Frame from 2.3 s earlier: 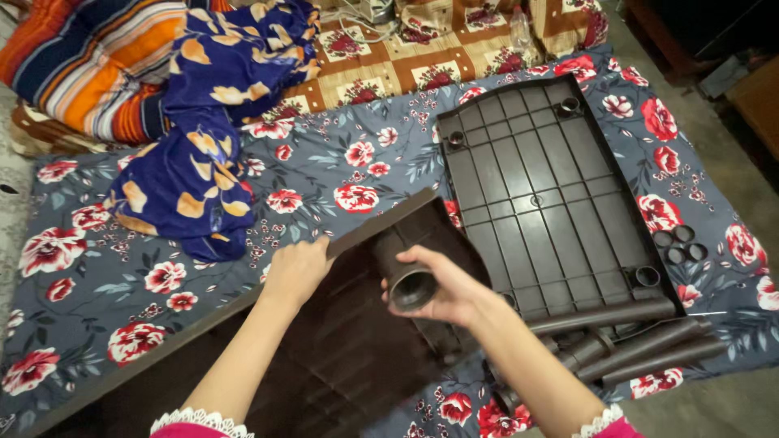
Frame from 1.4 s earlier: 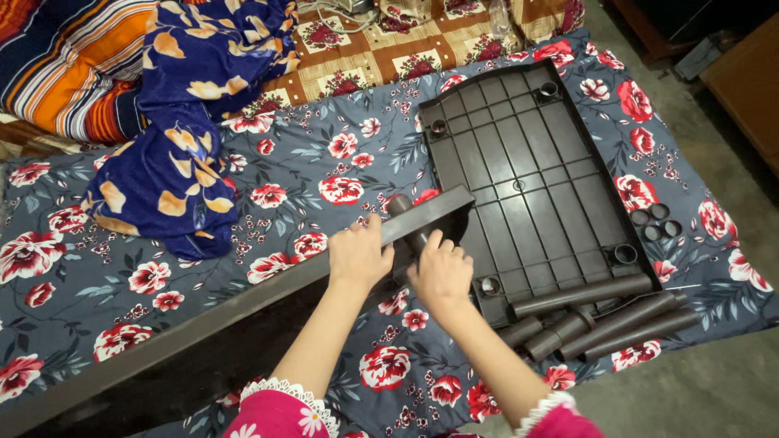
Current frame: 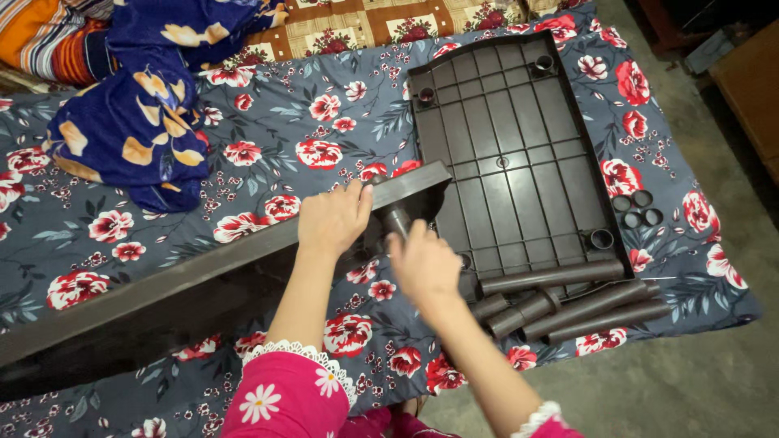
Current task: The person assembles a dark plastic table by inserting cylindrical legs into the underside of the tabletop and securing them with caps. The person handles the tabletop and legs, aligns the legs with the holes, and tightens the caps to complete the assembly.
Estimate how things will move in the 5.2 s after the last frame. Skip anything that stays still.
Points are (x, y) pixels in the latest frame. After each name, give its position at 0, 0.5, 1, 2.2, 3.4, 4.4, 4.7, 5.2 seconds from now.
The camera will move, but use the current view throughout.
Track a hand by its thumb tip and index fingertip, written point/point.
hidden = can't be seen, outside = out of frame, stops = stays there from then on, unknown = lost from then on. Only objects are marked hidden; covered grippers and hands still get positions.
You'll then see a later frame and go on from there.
dark plastic tabletop panel: (207, 304) (213, 301) (215, 302) (230, 297) (232, 290) (232, 294) (226, 300) (226, 301)
short flanged dark plastic leg: (400, 231) (402, 244) (403, 244) (405, 240) (416, 256) (412, 247) (408, 242) (418, 255)
left hand: (368, 188)/(353, 197) (371, 194)/(354, 202) (369, 194)/(360, 194) (417, 199)/(388, 173) (400, 241)/(419, 235) (413, 236)/(424, 182) (407, 201)/(376, 191) (409, 197)/(375, 200)
right hand: (392, 239)/(420, 236) (395, 248)/(413, 249) (405, 242)/(421, 231) (393, 251)/(428, 243) (398, 267)/(435, 257) (404, 259)/(432, 241) (391, 245)/(424, 242) (407, 239)/(408, 243)

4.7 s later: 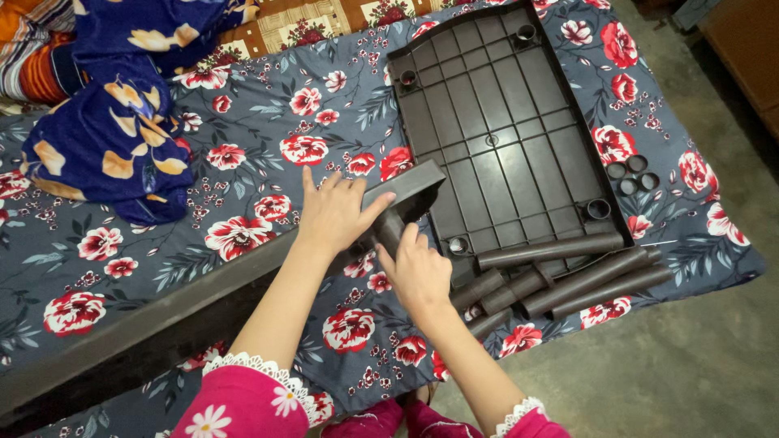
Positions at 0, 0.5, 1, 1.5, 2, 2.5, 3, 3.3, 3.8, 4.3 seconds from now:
dark plastic tabletop panel: (207, 316) (207, 318) (207, 315) (206, 317) (210, 313) (209, 281) (195, 257) (199, 229) (238, 251) (256, 271)
short flanged dark plastic leg: (393, 241) (404, 254) (396, 242) (406, 255) (393, 233) (413, 267) (392, 241) (384, 225) (388, 234) (388, 253)
left hand: (388, 199)/(357, 191) (390, 195)/(357, 201) (391, 193)/(357, 198) (390, 193)/(358, 187) (386, 189)/(359, 190) (372, 165)/(344, 165) (318, 135)/(322, 113) (302, 121)/(305, 105) (336, 151)/(338, 149) (331, 203)/(336, 177)
right hand: (376, 245)/(411, 240) (390, 239)/(394, 243) (382, 245)/(412, 231) (399, 230)/(395, 258) (378, 238)/(412, 228) (410, 234)/(395, 253) (382, 230)/(385, 231) (372, 215)/(381, 212) (376, 224)/(389, 223) (378, 245)/(391, 244)

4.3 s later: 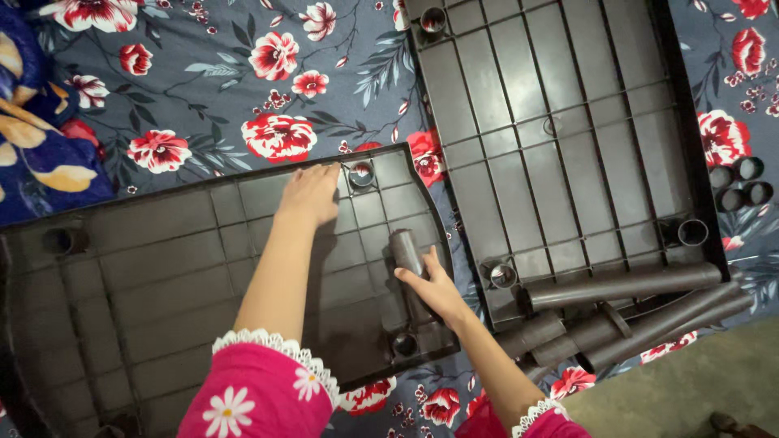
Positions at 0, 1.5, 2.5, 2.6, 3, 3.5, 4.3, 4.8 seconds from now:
dark plastic tabletop panel: (231, 298) (229, 292) (229, 292) (229, 292) (229, 292) (229, 292) (235, 288) (235, 274)
short flanged dark plastic leg: (411, 277) (528, 328) (537, 366) (537, 366) (531, 366) (529, 365) (536, 383) (536, 383)
left hand: (328, 204)/(333, 163) (505, 317)/(507, 302) (507, 370)/(500, 350) (505, 372)/(500, 351) (503, 374)/(498, 353) (501, 370)/(496, 351) (473, 355)/(465, 348) (397, 368)/(383, 374)
right hand: (399, 271)/(412, 258) (547, 323)/(540, 316) (546, 362)/(539, 364) (545, 361)/(541, 365) (543, 362)/(540, 363) (548, 364)/(552, 362) (559, 366)/(548, 390) (468, 373)/(474, 372)

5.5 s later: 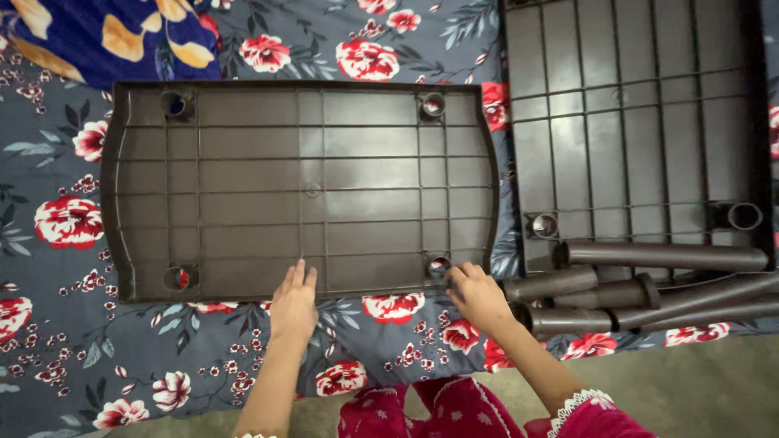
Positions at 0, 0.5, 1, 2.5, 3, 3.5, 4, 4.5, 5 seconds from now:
dark plastic tabletop panel: (312, 190) (317, 196) (315, 200) (245, 230) (236, 231) (252, 218) stops
left hand: (304, 303)/(311, 269) (281, 301)/(283, 300) (281, 321)/(290, 311) (304, 275)/(301, 267) (406, 242)/(403, 232) (525, 251)/(515, 238) (559, 308)/(548, 295) (539, 338)/(540, 298) (535, 336)/(539, 307)
right hand: (450, 294)/(450, 278) (426, 299)/(422, 269) (452, 305)/(427, 276) (411, 269)/(408, 248) (487, 255)/(487, 235) (577, 268)/(582, 246) (611, 306)/(622, 291) (569, 326)/(565, 332) (552, 321)/(546, 331)

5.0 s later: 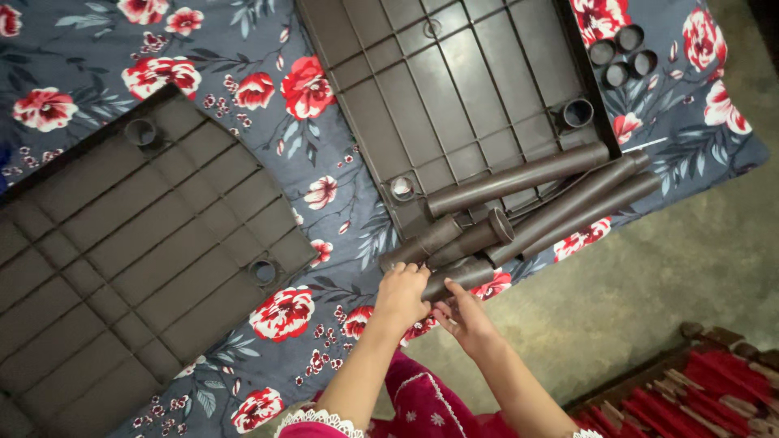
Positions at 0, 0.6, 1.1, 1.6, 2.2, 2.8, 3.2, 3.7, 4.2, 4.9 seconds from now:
dark plastic tabletop panel: (91, 280) (91, 280) (91, 280) (91, 280) (91, 280) (91, 280) (91, 280) (132, 276) (134, 276) outside
short flanged dark plastic leg: (454, 279) (393, 260) (317, 256) (279, 292) (266, 295) (273, 279) (253, 284) (251, 286) (251, 284) (241, 291)
left hand: (426, 307)/(425, 276) (380, 302)/(364, 273) (319, 293)/(302, 281) (282, 307)/(278, 292) (268, 306)/(270, 286) (266, 268)/(279, 267) (251, 281)/(268, 278) (238, 336)/(253, 353) (241, 351)/(243, 353) (101, 363)/(50, 365)
right hand: (449, 283)/(448, 294) (394, 267)/(409, 261) (332, 264)/(345, 247) (285, 309)/(292, 283) (277, 293)/(279, 281) (274, 254)/(285, 245) (271, 315)/(241, 274) (270, 315)/(244, 280) (274, 307)/(248, 272) (269, 304)/(257, 266)

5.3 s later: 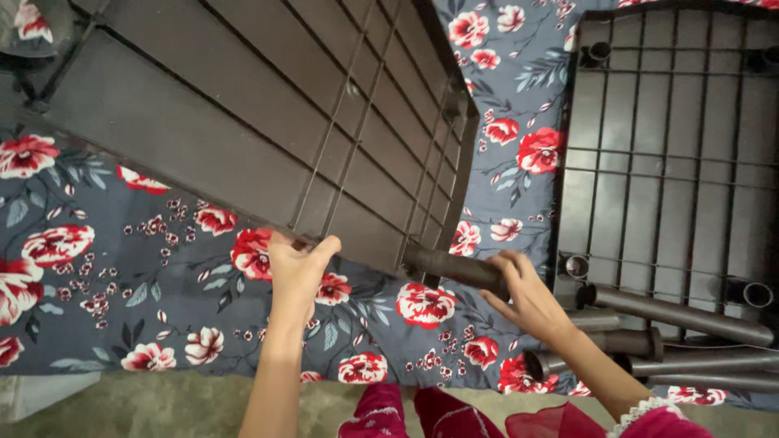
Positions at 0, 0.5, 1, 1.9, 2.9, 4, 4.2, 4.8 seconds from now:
dark plastic tabletop panel: (347, 91) (358, 97) (370, 96) (351, 101) (351, 91) (356, 98) (347, 99) (345, 96)
short flanged dark plastic leg: (458, 269) (454, 268) (440, 266) (441, 266) (421, 270) (425, 266) (424, 261) (420, 261)
left hand: (336, 240)/(322, 229) (348, 250)/(337, 234) (353, 242)/(336, 217) (342, 240)/(325, 218) (325, 230)/(320, 222) (327, 227)/(321, 207) (317, 227)/(307, 210) (317, 229)/(304, 212)
right hand: (482, 294)/(490, 259) (477, 288)/(486, 264) (483, 260)/(480, 271) (461, 285)/(485, 264) (432, 287)/(452, 283) (439, 299)/(456, 257) (450, 280)/(455, 257) (442, 284)/(449, 266)

